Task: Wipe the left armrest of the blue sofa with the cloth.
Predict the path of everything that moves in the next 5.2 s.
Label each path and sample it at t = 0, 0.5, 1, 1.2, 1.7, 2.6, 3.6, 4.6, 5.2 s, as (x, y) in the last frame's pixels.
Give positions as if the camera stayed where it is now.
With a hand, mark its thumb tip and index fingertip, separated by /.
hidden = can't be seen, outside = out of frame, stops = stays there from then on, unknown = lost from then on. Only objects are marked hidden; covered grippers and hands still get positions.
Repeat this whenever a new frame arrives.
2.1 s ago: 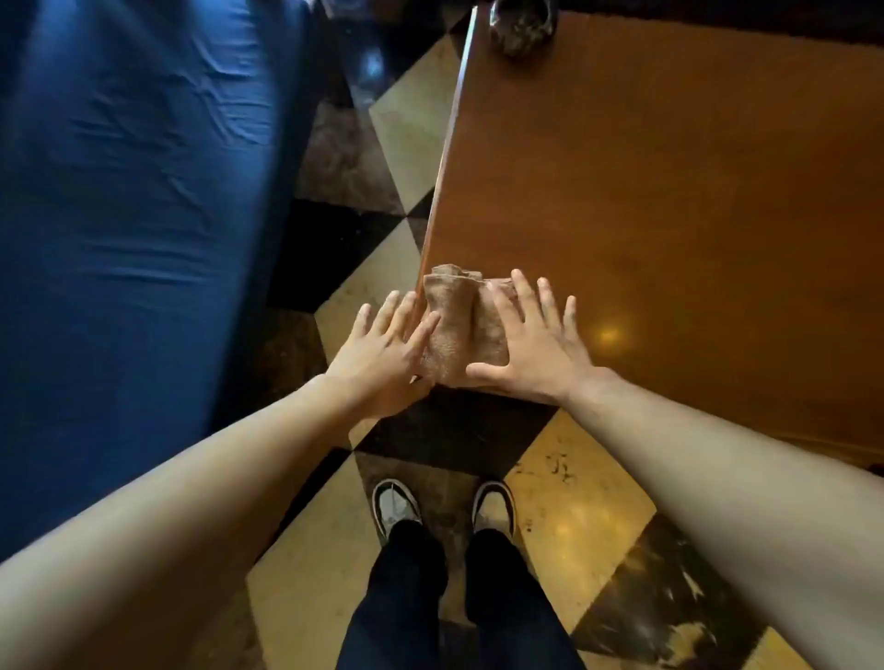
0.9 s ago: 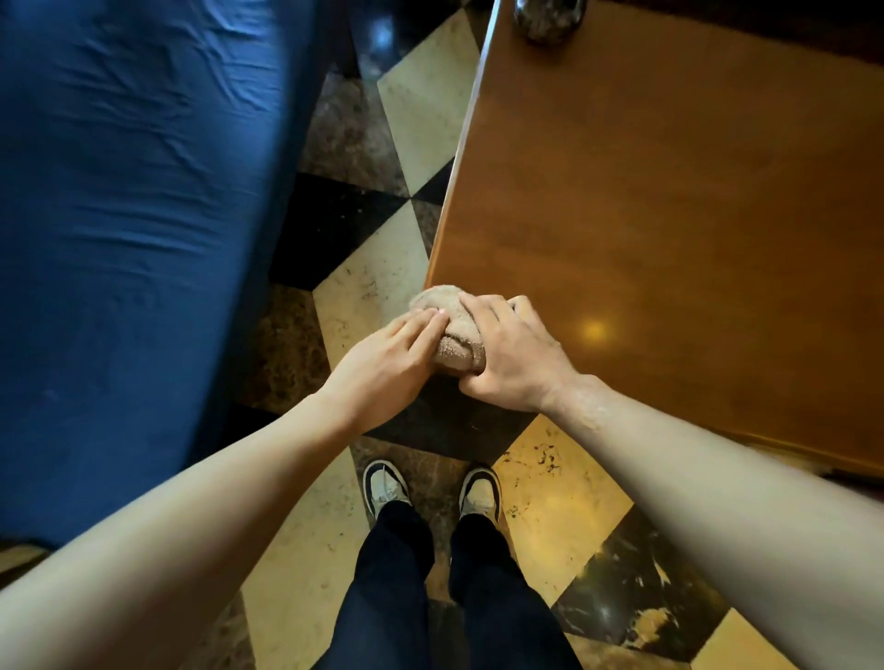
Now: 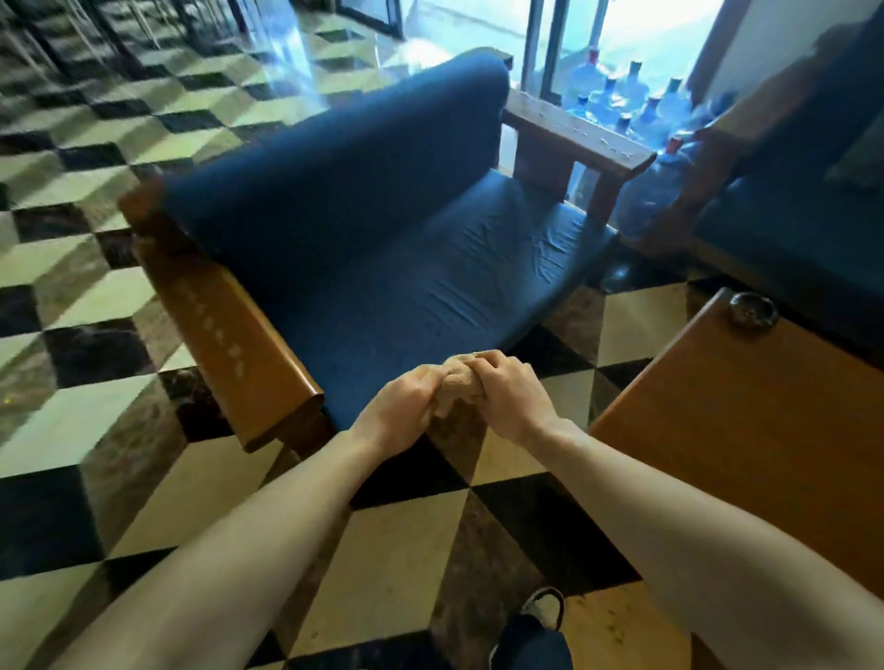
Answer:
beige cleaning cloth: (457, 383) (221, 401) (265, 329) (288, 354) (270, 373) (253, 343) (239, 332) (195, 285) (188, 289)
left hand: (434, 396)/(443, 373) (202, 416)/(214, 389) (236, 337)/(255, 323) (253, 365)/(272, 357) (219, 364)/(243, 352) (241, 300)/(258, 302) (230, 279)/(246, 282) (163, 260)/(186, 258) (150, 259)/(162, 261)
right hand: (461, 390)/(450, 360) (220, 416)/(226, 389) (276, 343)/(281, 321) (286, 382)/(299, 356) (245, 381)/(283, 367) (233, 330)/(267, 320) (226, 324)/(257, 318) (169, 287)/(196, 277) (170, 303)/(183, 279)

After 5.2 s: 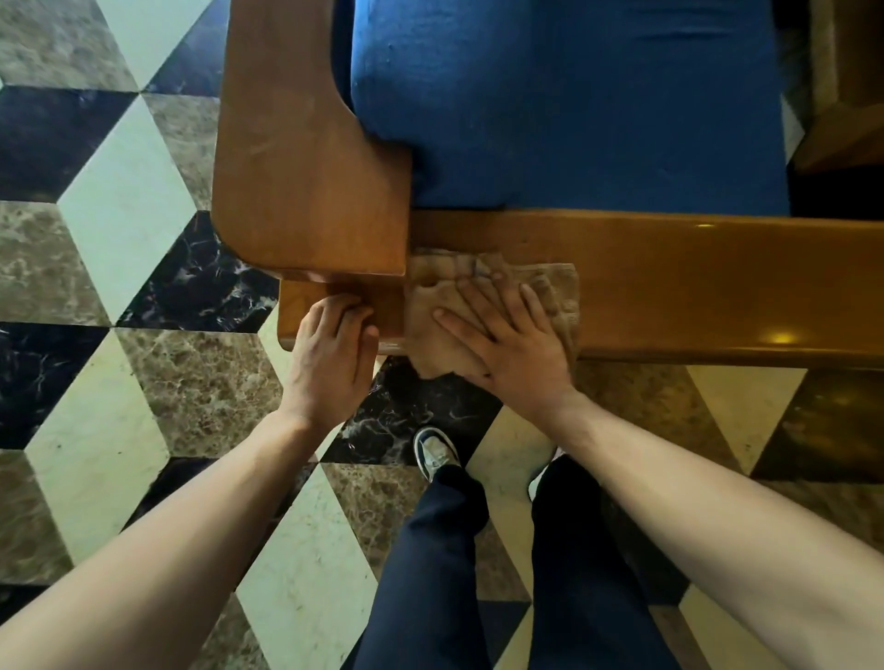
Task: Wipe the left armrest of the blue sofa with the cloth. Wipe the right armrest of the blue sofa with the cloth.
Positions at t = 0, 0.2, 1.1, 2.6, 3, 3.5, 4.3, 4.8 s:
beige cleaning cloth: (490, 307) (605, 314) (873, 265) (842, 202) (543, 227) (549, 244) (40, 234) outside
left hand: (368, 328)/(362, 316) (380, 326)/(372, 316) (628, 318)/(620, 299) (622, 291)/(607, 274) (458, 308)/(444, 299) (573, 250)/(543, 244) outside outside
right hand: (474, 354)/(464, 300) (562, 362)/(566, 298) (819, 279)/(875, 235) (773, 203)/(786, 213) (522, 268)/(523, 214) (564, 305)/(584, 201) (79, 281)/(24, 146) outside

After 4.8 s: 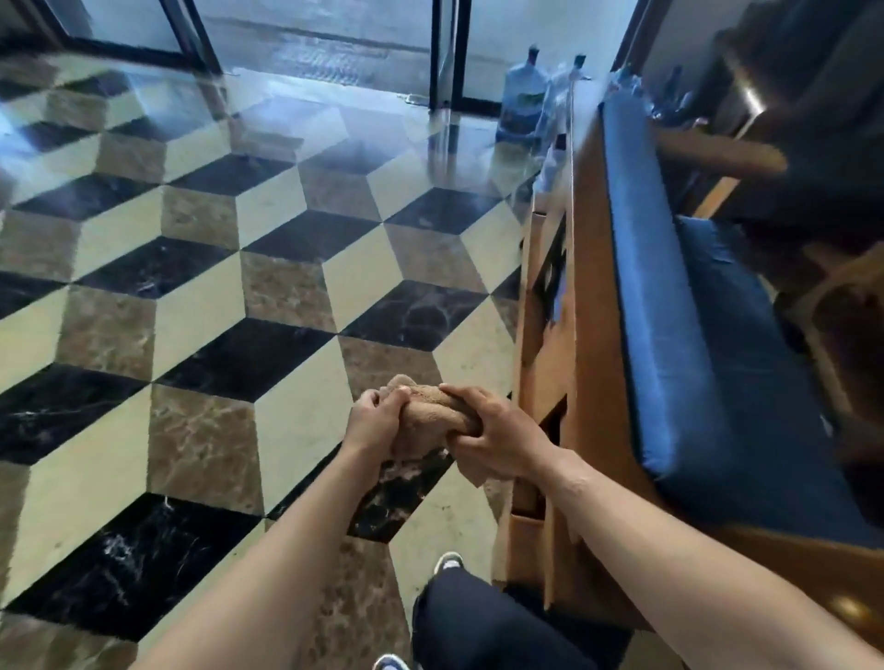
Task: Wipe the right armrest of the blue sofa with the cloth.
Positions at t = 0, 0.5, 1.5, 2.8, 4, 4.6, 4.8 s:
beige cleaning cloth: (428, 419) (483, 210) (563, 61) (654, 103) (626, 139) (635, 144) (648, 150)
left hand: (407, 377)/(406, 388) (478, 188)/(478, 197) (563, 54)/(566, 52) (664, 101)/(667, 108) (690, 170)/(684, 184) (689, 169)/(687, 178) (688, 176)/(690, 187)
right hand: (446, 429)/(442, 377) (491, 216)/(495, 194) (561, 63)/(574, 60) (643, 96)/(653, 107) (636, 132)/(614, 135) (642, 136)/(625, 140) unknown

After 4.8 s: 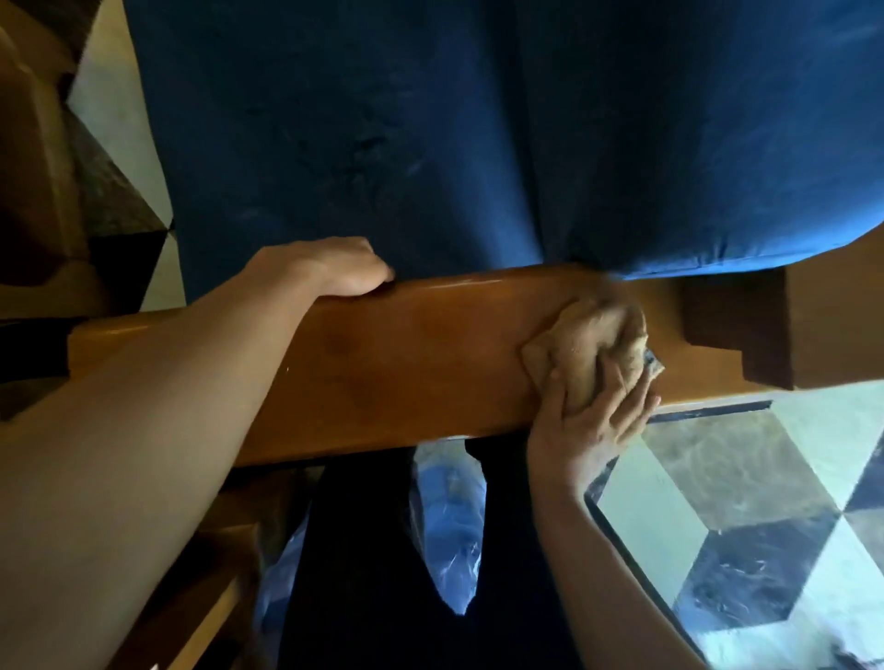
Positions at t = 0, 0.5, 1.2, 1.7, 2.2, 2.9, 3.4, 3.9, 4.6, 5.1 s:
beige cleaning cloth: (525, 316) (428, 281) (381, 285) (422, 359) (343, 314) (330, 314) (319, 423) (287, 314) (286, 452) (271, 356)
left hand: (389, 269)/(370, 279) (332, 263)/(304, 282) (289, 257)/(272, 283) (238, 264)/(226, 298) (182, 274)/(168, 300) (206, 275)/(181, 296) (219, 292)/(189, 305) (178, 274)/(184, 298) (150, 274)/(175, 307) (168, 245)/(179, 269)

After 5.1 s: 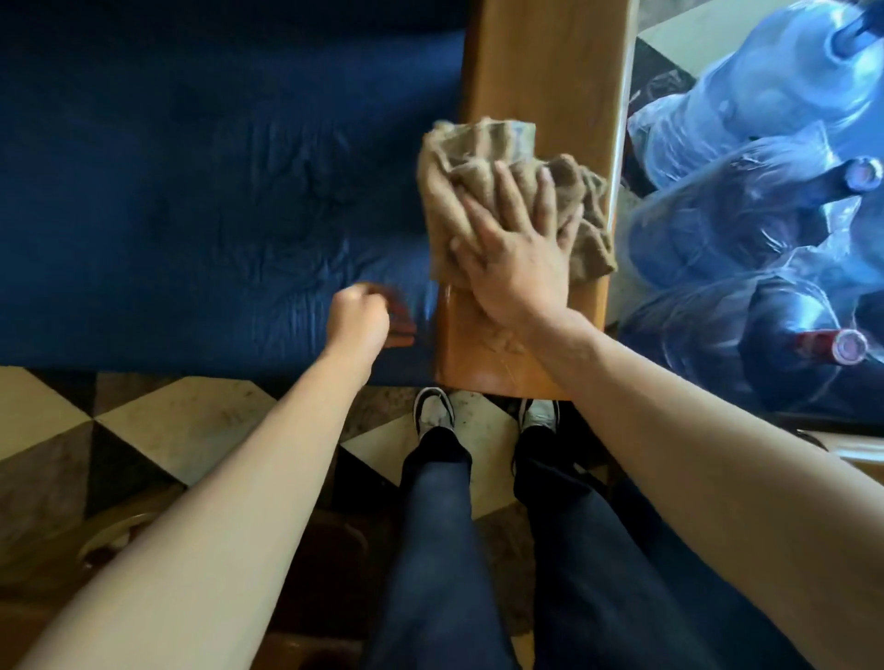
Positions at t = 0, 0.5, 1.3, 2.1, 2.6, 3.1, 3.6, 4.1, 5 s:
beige cleaning cloth: (508, 200) (515, 350) (584, 324) (542, 334) (620, 356) outside outside outside outside
left hand: (375, 306)/(400, 300) (460, 244)/(442, 232) (480, 209)/(458, 222) (489, 244)/(447, 252) (595, 364)/(570, 388) outside outside outside outside
right hand: (455, 243)/(459, 193) (506, 401)/(511, 358) (580, 323)/(620, 309) (510, 369)/(549, 325) (621, 365)/(649, 332) outside outside outside outside

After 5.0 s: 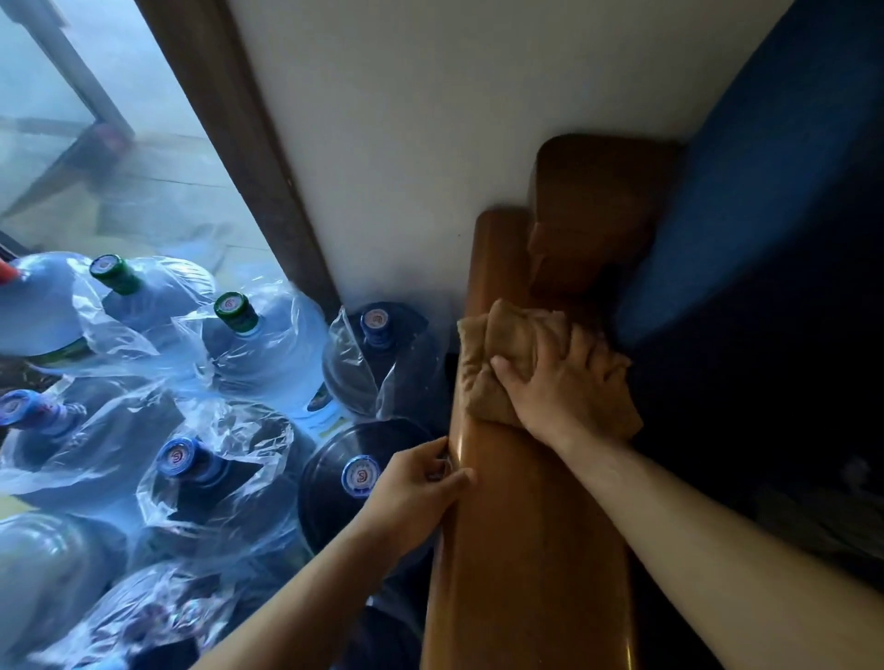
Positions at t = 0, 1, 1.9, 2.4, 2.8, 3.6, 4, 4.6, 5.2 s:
beige cleaning cloth: (532, 362) (484, 463) (464, 486) (590, 554) (469, 551) (574, 589) outside outside outside
left hand: (474, 474)/(477, 448) (403, 590)/(429, 588) (406, 650)/(428, 627) outside outside outside outside outside outside
right hand: (499, 360)/(551, 319) (429, 503)/(466, 423) (421, 544)/(442, 468) (577, 568)/(642, 549) (418, 609)/(452, 529) (533, 594)/(596, 567) outside outside outside

